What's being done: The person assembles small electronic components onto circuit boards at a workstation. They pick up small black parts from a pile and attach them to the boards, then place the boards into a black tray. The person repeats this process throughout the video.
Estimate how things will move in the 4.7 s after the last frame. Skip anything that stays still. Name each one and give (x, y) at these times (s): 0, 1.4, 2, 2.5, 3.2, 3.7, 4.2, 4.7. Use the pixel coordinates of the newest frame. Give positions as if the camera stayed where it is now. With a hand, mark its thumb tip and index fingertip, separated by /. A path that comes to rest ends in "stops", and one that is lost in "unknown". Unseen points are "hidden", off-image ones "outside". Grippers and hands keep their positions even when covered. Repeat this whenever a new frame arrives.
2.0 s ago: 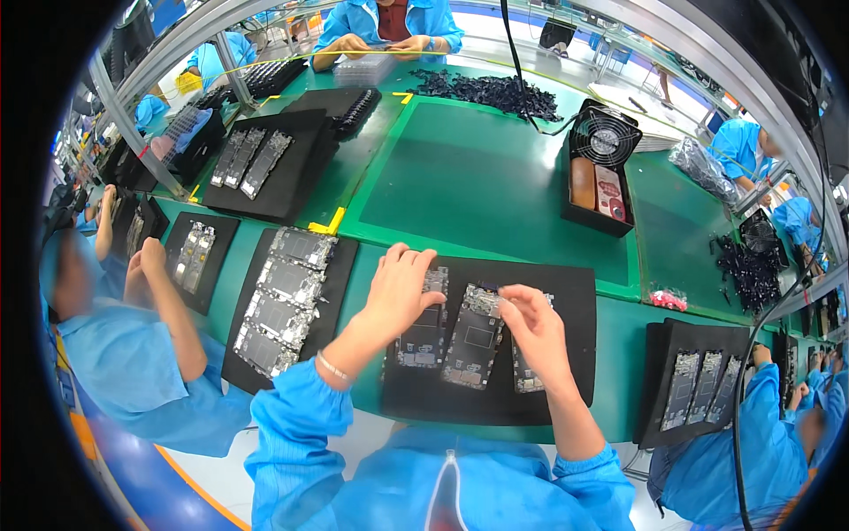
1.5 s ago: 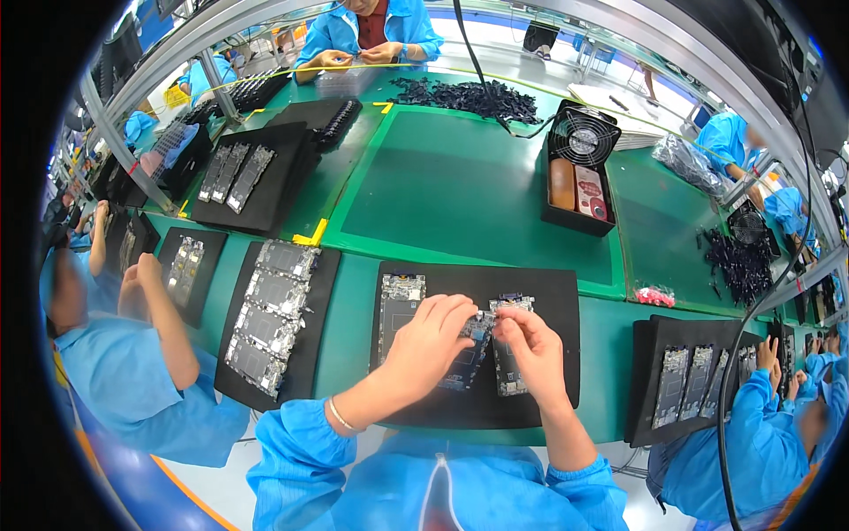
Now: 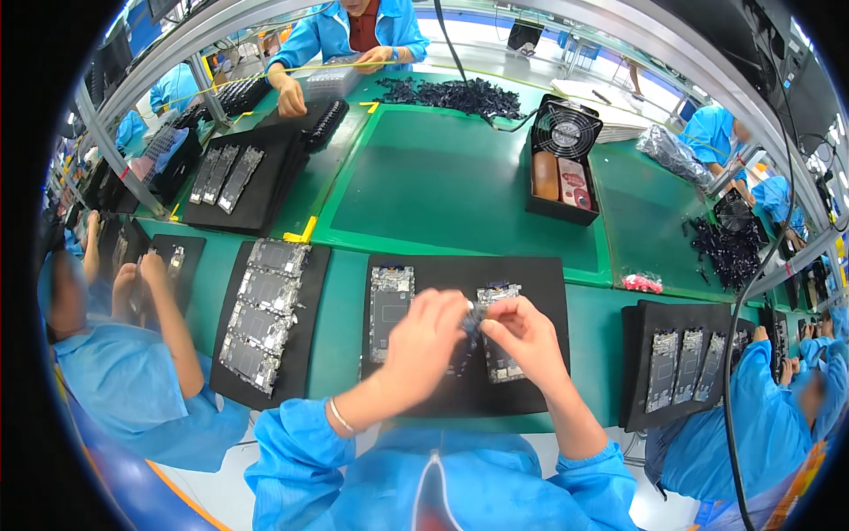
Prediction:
phone circuit board: (389, 312) (389, 312) (389, 312) (389, 312) (389, 312) (389, 312) (391, 325) (389, 331)
phone circuit board: (467, 335) (455, 319) (455, 319) (455, 319) (440, 346) (445, 335) (438, 349) (438, 349)
phone circuit board: (500, 337) (547, 354) (531, 362) (521, 325) stops
left hand: (459, 337)/(464, 302) (510, 368)/(535, 350) (495, 369)/(508, 355) (487, 306)/(490, 255) (431, 337)/(440, 301) (449, 323)/(453, 275) (381, 317)/(386, 277) (382, 321)/(388, 283)
right hand: (489, 324)/(495, 314) (544, 358)/(552, 350) (533, 359)/(532, 348) (570, 311)/(567, 311) (459, 312)/(456, 309) (493, 284)/(491, 283) (429, 295)/(426, 296) (409, 294)/(409, 295)

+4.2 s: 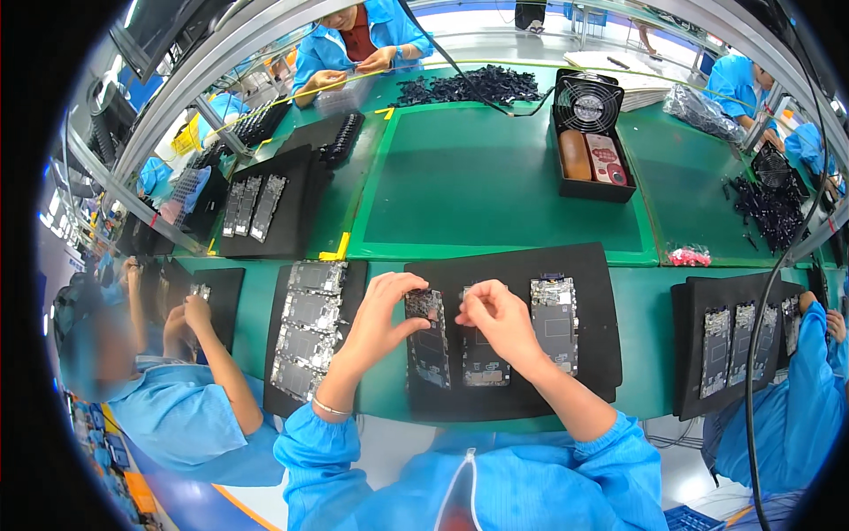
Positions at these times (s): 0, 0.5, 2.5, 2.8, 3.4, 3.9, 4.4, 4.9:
phone circuit board: (427, 337) (427, 342) (724, 331) (724, 331) hidden hidden hidden hidden
phone circuit board: hidden hidden (433, 344) (433, 357) (444, 355) (455, 359) (434, 346) (430, 338)
black foam tray: (511, 335) (511, 335) (744, 333) (805, 301) stops
left hand: (422, 326)/(422, 286) (424, 329)/(424, 291) (599, 358)/(607, 326) (439, 332)/(439, 301) (442, 351)/(435, 325) (447, 365)/(445, 345) (438, 323)/(429, 290) (498, 335)/(496, 302)
right hand: (468, 298)/(466, 298) (447, 300)/(448, 300) (780, 297)/(786, 285) (559, 366)/(556, 341) (465, 340)/(464, 327) (469, 355)/(472, 344) (484, 319)/(489, 302) (529, 315)/(526, 303)

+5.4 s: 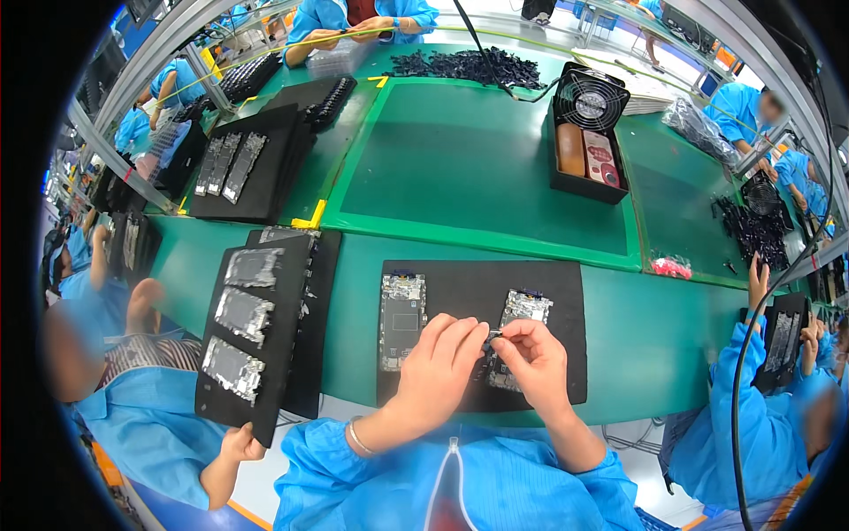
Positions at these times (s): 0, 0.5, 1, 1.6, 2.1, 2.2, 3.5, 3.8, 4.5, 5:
phone circuit board: (486, 348) (487, 344) (461, 327) (461, 327) (461, 327) (461, 327) (461, 327) (461, 327) (461, 327) (460, 340)
phone circuit board: (520, 332) (520, 332) (520, 344) (554, 362) (554, 368) (554, 368) (555, 374) (556, 371) (553, 366) (529, 344)
left hand: (475, 354)/(483, 326) (476, 352)/(487, 324) (527, 326)/(536, 286) (527, 370)/(543, 342) (527, 376)/(546, 354) (526, 377)/(546, 355) (521, 387)/(544, 373) (521, 386)/(545, 375) (535, 369)/(554, 340) (457, 326)/(466, 285)
right hand: (496, 344)/(501, 333) (498, 335)/(503, 326) (567, 308)/(564, 300) (555, 363)/(560, 352) (552, 370)/(563, 362) (552, 370)/(563, 362) (552, 382)/(564, 373) (552, 381)/(564, 374) (557, 323)/(554, 321) (523, 326)/(523, 323)

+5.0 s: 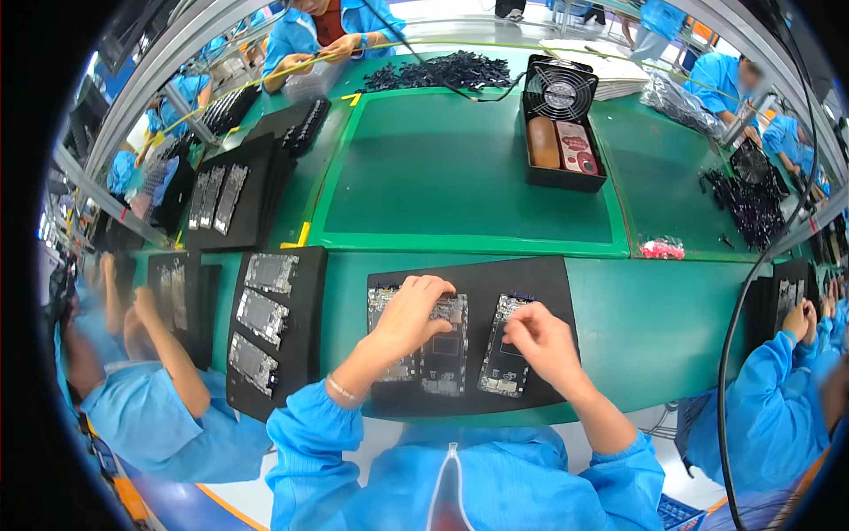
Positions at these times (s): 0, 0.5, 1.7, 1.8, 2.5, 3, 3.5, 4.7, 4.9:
phone circuit board: (389, 335) (389, 335) (378, 354) (378, 353) (398, 339) (633, 317) stops
black foam tray: (471, 340) (471, 340) (471, 340) (471, 340) (471, 340) (471, 338) (650, 329) (638, 288) (638, 288)
left hand: (447, 332)/(450, 290) (439, 347)/(442, 306) (391, 339)/(386, 304) (389, 338)/(385, 303) (398, 321)/(396, 289) (384, 375)/(357, 343) (586, 360)/(578, 336) (517, 307)/(514, 287) (528, 262)/(522, 237)
right hand: (511, 326)/(511, 322) (466, 319)/(462, 318) (405, 307)/(404, 307) (405, 308)/(404, 307) (523, 269)/(523, 268) (623, 305)/(628, 287) (683, 303)/(694, 288) (558, 87)/(561, 62) (564, 90)/(562, 67)

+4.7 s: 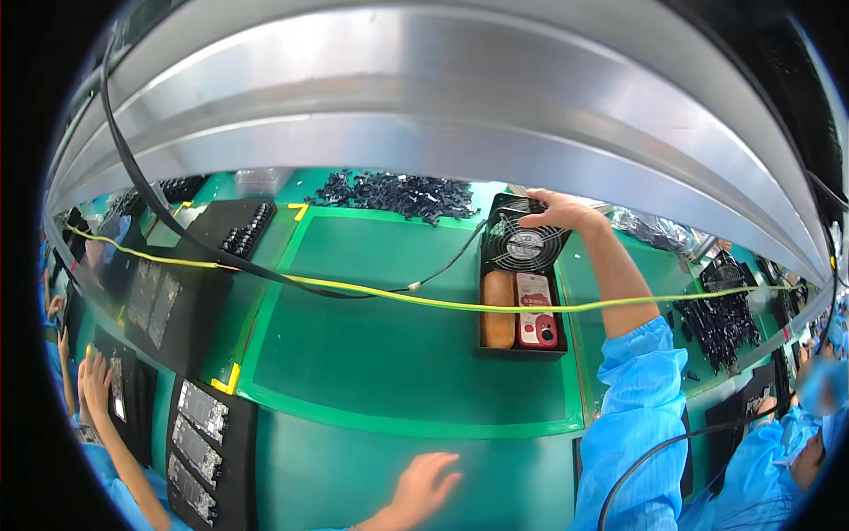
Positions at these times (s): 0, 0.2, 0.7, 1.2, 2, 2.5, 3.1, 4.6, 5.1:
black foam tray: (212, 458) (212, 458) (212, 458) (212, 458) (212, 458) (212, 458) (212, 458) (419, 486) (418, 508)
black square fan: (525, 239) (522, 238) (515, 211) (445, 239) stops
black box holding phone and case: (520, 313) (520, 313) (522, 307) (531, 309) (541, 313) stops
left hand: (457, 476)/(454, 458) (469, 441)/(464, 418) (492, 324)/(476, 300) (515, 339)/(495, 316) (515, 353)/(495, 322) (525, 348)/(507, 314) (211, 405)/(203, 387) (360, 499)/(352, 471) (335, 461)/(323, 436)
right hand: (523, 224)/(530, 189) (528, 226)/(530, 193) (517, 203)/(523, 161) (457, 221)/(468, 186) (513, 222)/(517, 222) (510, 257)/(520, 264) (453, 404)/(446, 403) (520, 491)/(538, 466) (487, 311)/(508, 271)

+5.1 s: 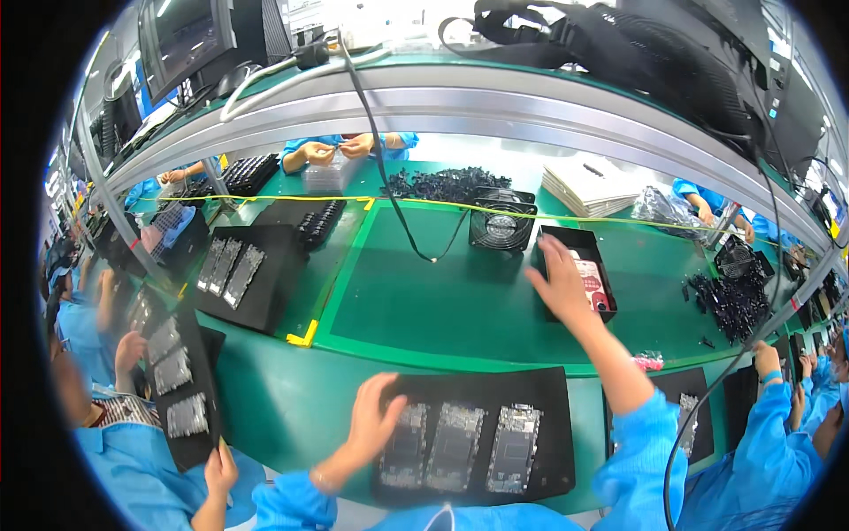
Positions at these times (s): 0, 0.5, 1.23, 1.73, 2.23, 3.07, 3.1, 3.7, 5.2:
phone circuit board: (405, 446) (405, 446) (405, 446) (405, 446) (412, 439) (428, 463) (428, 464) (439, 470) (429, 448)
left hand: (399, 401)/(391, 378) (371, 466)/(367, 444) (366, 474)/(363, 455) (384, 458)/(372, 431) (419, 419)/(424, 384) (418, 468)/(418, 454) (419, 469)/(419, 455) (422, 476)/(429, 464) (424, 441)/(429, 414)
right hand: (528, 273)/(543, 242) (489, 215)/(491, 187) (496, 192)/(503, 174) (532, 316)/(536, 287) (471, 478)/(460, 455) (444, 463)/(446, 451) (443, 463)/(447, 451) (452, 468)/(457, 460) (457, 433)/(460, 419)

